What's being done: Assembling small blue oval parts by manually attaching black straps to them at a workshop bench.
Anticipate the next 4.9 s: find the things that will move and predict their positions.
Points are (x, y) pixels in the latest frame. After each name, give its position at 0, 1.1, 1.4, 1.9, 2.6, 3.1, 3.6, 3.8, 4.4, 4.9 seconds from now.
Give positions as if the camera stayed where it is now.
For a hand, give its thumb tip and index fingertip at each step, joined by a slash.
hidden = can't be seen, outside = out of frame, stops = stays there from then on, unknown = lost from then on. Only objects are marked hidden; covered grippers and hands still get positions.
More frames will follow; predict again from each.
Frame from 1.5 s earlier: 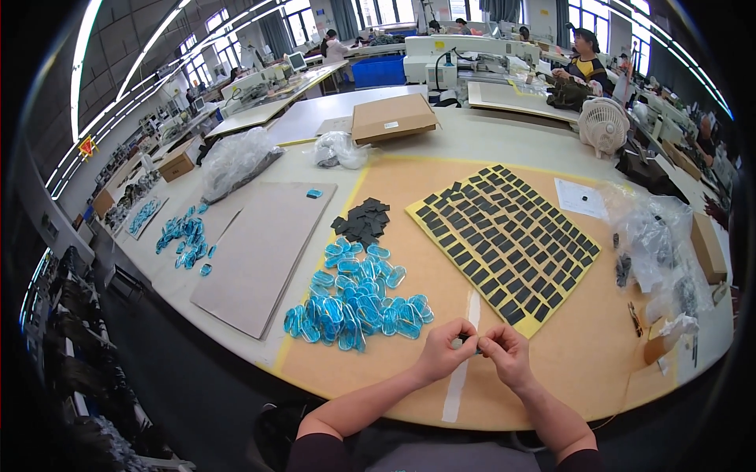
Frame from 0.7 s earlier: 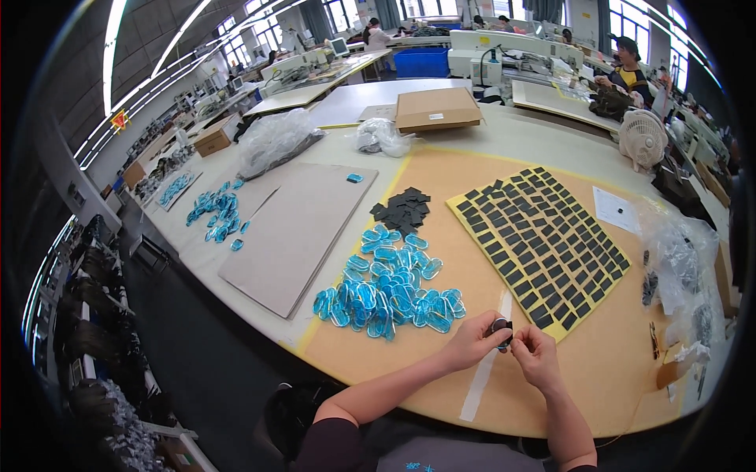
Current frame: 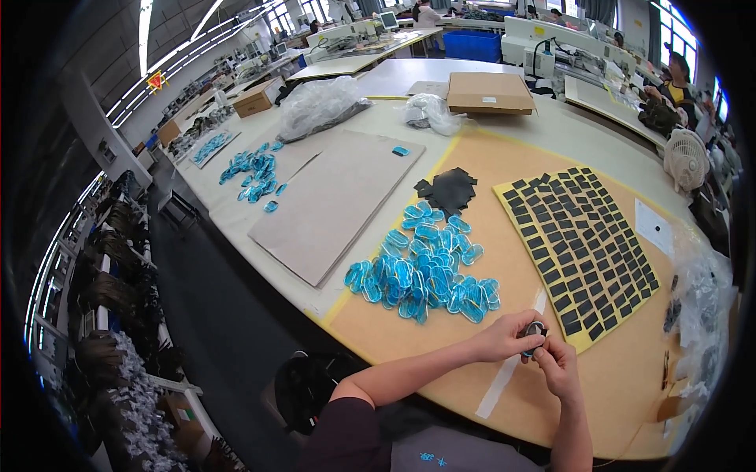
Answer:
blue oval buckle with black strap: (534, 337) (529, 347) (538, 344) (541, 359) (548, 351) (558, 342) (549, 342) (542, 345) (527, 352) (529, 354)
left hand: (541, 340)/(544, 333) (533, 357)/(548, 338) (538, 355)/(556, 331) (534, 366)/(557, 343) (538, 368)/(564, 339) (542, 351)/(547, 342) (543, 340)/(543, 337) (544, 345)/(544, 341) (535, 348)/(537, 344) (530, 344)/(528, 344)
right hand: (537, 352)/(541, 359) (539, 356)/(535, 368) (544, 355)/(548, 369) (551, 360)/(549, 371) (565, 352)/(558, 364) (574, 338)/(571, 353) (562, 345)/(565, 342) (556, 348)/(559, 346) (541, 352)/(544, 354) (539, 351)/(540, 352)

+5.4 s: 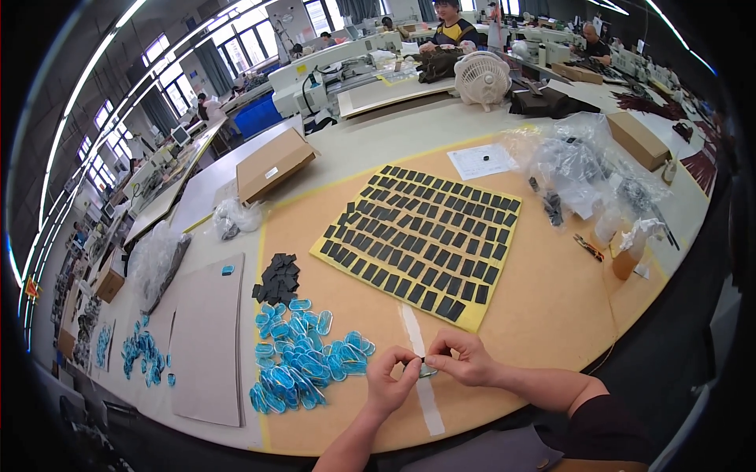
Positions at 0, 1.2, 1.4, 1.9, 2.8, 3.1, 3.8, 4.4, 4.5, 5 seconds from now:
left hand: (416, 361)/(414, 361) (419, 371)/(415, 374) (427, 365)/(424, 367) (427, 366)/(421, 369) (430, 368)/(425, 370) (429, 368)/(423, 371) (429, 370)/(423, 371) (425, 368)/(421, 369) (425, 368)/(422, 369) (420, 365)/(420, 365)

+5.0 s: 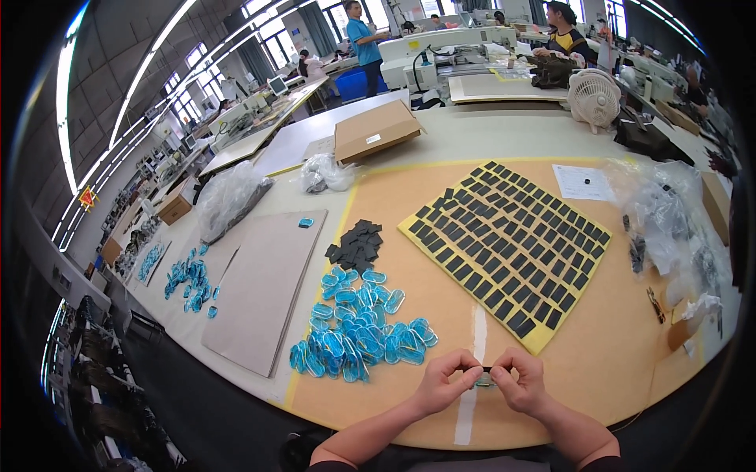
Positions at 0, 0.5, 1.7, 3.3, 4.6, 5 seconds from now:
left hand: (478, 372)/(478, 373) (476, 372)/(476, 372) (474, 372)/(473, 376) (465, 371)/(462, 373) (475, 367)/(472, 367) (472, 365)/(468, 367)
right hand: (493, 371)/(497, 374) (489, 371)/(490, 370) (487, 372)/(488, 373) stops

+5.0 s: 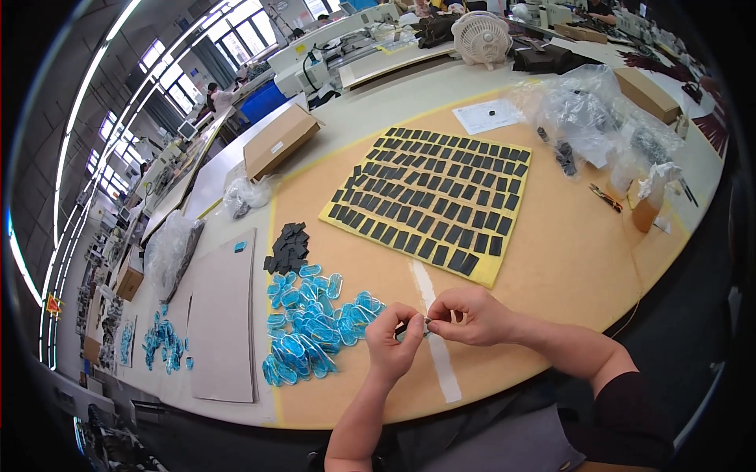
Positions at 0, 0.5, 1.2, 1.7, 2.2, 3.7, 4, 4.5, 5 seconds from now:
blue oval buckle with black strap: (422, 327) (423, 331) (434, 324) (431, 324) (433, 329) (430, 325) (433, 315) (434, 317) (421, 320)
left hand: (420, 317)/(418, 321) (417, 317)/(419, 319) (427, 319)/(426, 320) (422, 319)/(422, 323) (425, 324)/(423, 327) (423, 316)/(430, 316) (426, 311)/(434, 308) (425, 317)/(433, 310) (408, 315)/(412, 313)
right hand: (435, 326)/(436, 322) (437, 326)/(438, 321) (436, 313)/(438, 312) (437, 314)/(439, 314) (435, 318)/(436, 321) (441, 315)/(442, 314) (445, 306)/(446, 303) (446, 308)/(446, 304) (434, 319)/(433, 318)

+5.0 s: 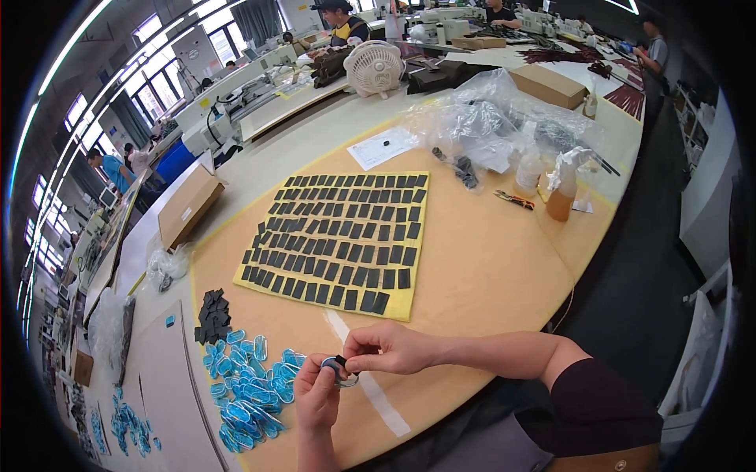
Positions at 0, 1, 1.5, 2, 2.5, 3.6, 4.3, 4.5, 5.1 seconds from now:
blue oval buckle with black strap: (340, 371) (347, 381) (352, 384) (353, 385) (355, 384) (324, 364) (331, 360) stops
left hand: (327, 369)/(332, 365) (341, 372)/(342, 364) (347, 374)/(348, 365) (349, 375)/(348, 367) (351, 378)/(347, 368) (317, 374)/(301, 373) (325, 368)/(312, 367) (327, 369)/(311, 365) (330, 373)/(317, 365)
right hand: (352, 367)/(352, 366) (357, 379)/(366, 376) (357, 376)/(364, 383) (360, 376)/(367, 384) (367, 369)/(375, 375) (350, 376)/(323, 351) (345, 357)/(341, 347) (346, 360)/(342, 349) (347, 365)/(338, 351)

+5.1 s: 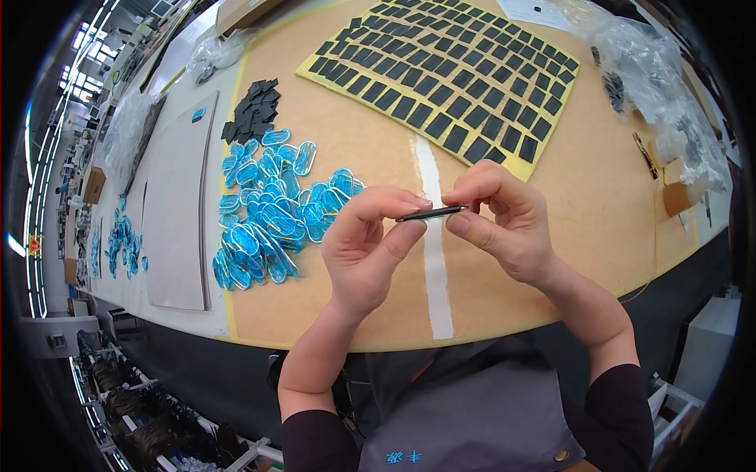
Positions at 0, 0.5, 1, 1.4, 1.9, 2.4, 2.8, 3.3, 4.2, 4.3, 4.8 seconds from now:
blue oval buckle with black strap: (431, 215) (436, 210) (427, 228) (445, 203) (422, 213) (426, 209) (429, 219) (441, 246) (417, 223) (414, 219) (421, 224)
left hand: (422, 230)/(412, 210) (422, 238)/(430, 250) (427, 229)/(420, 222) (443, 207)/(437, 196) (422, 204)/(426, 196) (423, 205)/(431, 203) (425, 216)/(434, 215) (435, 237)/(447, 235) (409, 214)/(420, 216) (403, 209)/(413, 211) (409, 217)/(419, 218)
right hand: (453, 227)/(452, 201) (453, 226)/(453, 186) (460, 222)/(462, 219) (471, 201)/(475, 203) (446, 225)/(450, 225) (450, 224)/(450, 235) (455, 229)/(460, 244) (462, 223)/(462, 242) (443, 241)/(452, 257) (439, 250)/(449, 261) (445, 245)/(450, 261)

